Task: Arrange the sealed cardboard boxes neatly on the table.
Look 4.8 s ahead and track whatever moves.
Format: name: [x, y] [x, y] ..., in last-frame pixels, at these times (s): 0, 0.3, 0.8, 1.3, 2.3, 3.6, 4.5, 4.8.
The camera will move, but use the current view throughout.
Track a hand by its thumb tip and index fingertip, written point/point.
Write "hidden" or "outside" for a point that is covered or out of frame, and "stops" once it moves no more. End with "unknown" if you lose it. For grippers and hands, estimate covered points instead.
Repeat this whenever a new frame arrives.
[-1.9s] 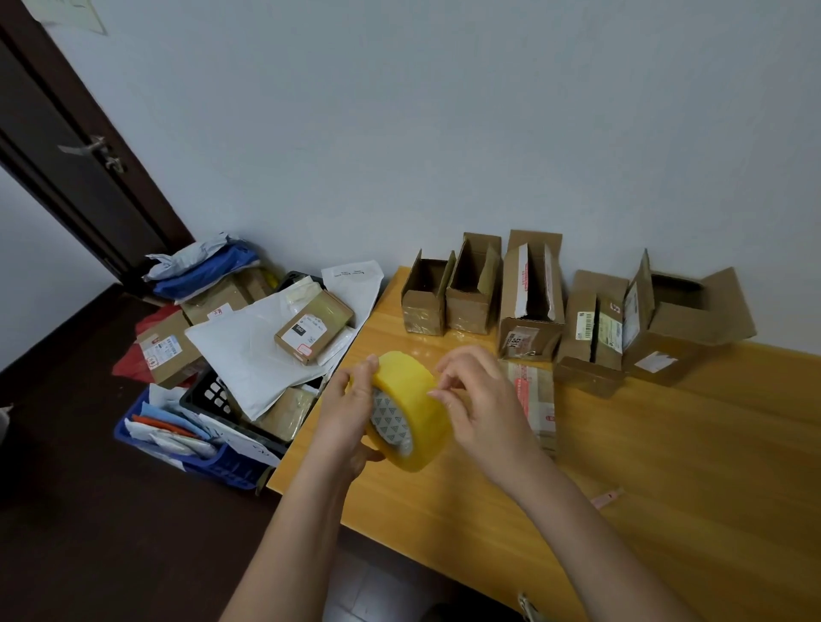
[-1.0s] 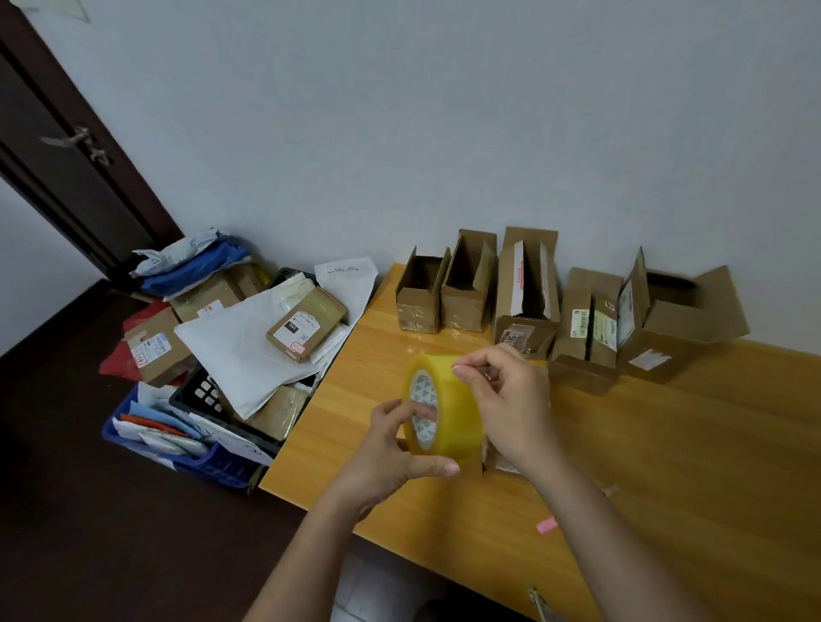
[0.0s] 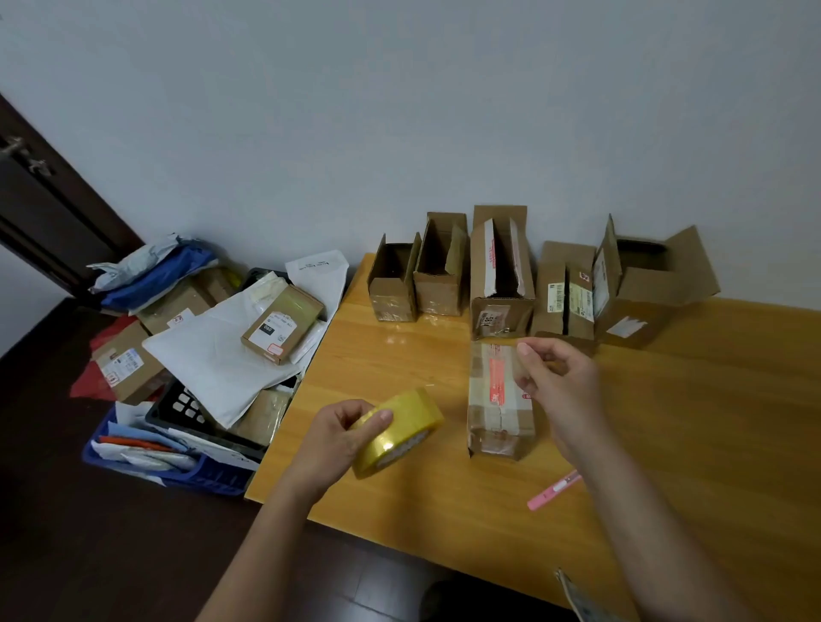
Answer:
yellow packing tape roll: [398, 432] [400, 418] [388, 439] [416, 474] stops
left hand: [393, 411]/[380, 436] [407, 408]/[387, 423] [420, 451]/[423, 446] [487, 427]/[504, 436] [480, 425]/[476, 414] [480, 428]/[477, 431] [477, 428]/[473, 424] [496, 427]/[495, 401]
right hand: [522, 348]/[518, 342] [528, 371]/[524, 364] [528, 407]/[517, 398] [523, 417]/[508, 408] [534, 424]/[534, 416] [535, 420]/[547, 402] [536, 422]/[537, 408] [517, 421]/[529, 388]

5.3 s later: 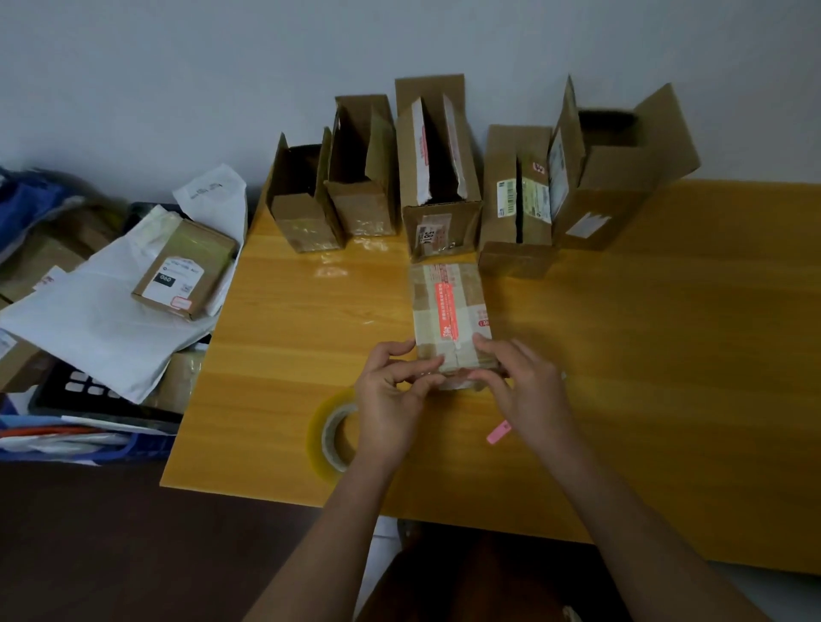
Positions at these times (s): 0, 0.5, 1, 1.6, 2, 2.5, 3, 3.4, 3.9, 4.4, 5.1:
small cardboard box with red-labeled tape: [450, 324] [453, 324] [451, 324] [451, 322] [453, 323] [454, 319] [451, 315] [452, 317] [450, 310] [555, 326] [795, 276]
left hand: [437, 372]/[440, 352] [439, 372]/[442, 352] [435, 374]/[432, 359] [446, 349]/[421, 330] [423, 355]/[424, 335] [416, 358]/[418, 345] [420, 371]/[414, 344] [421, 365]/[421, 350] [381, 303]/[428, 335] [495, 252]/[499, 284] [753, 222]/[735, 230]
right hand: [473, 373]/[476, 339] [486, 366]/[478, 332] [493, 364]/[486, 336] [464, 334]/[464, 327] [491, 334]/[472, 329] [503, 346]/[487, 331] [479, 366]/[484, 334] [470, 366]/[487, 330] [494, 366]/[515, 283] [645, 268]/[587, 287] [819, 292]/[799, 244]

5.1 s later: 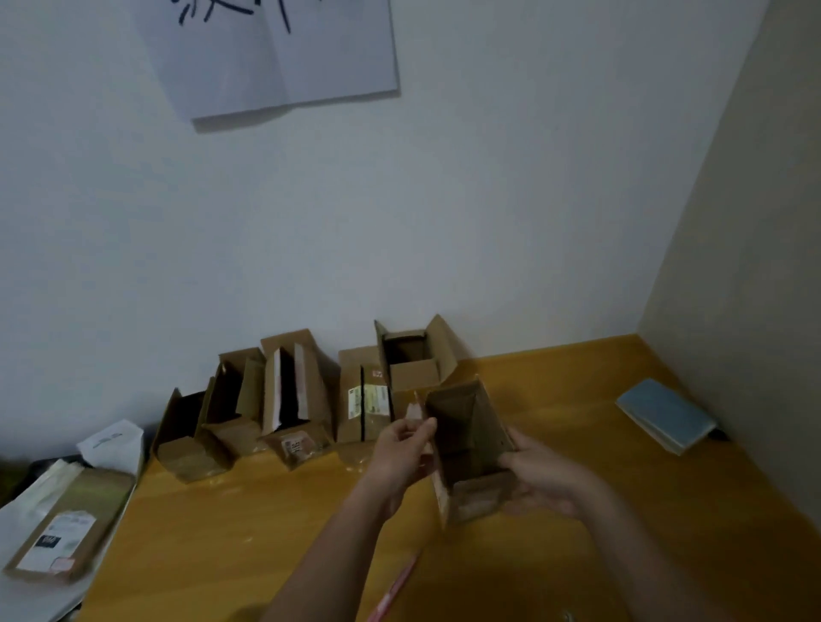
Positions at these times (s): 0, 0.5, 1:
small cardboard box with red-labeled tape: [467, 451] [534, 361] [495, 343]
left hand: [434, 424]/[438, 426] [522, 360]/[515, 351] [471, 361]/[460, 348]
right hand: [483, 459]/[480, 425] [553, 375]/[553, 368] [515, 353]/[511, 345]

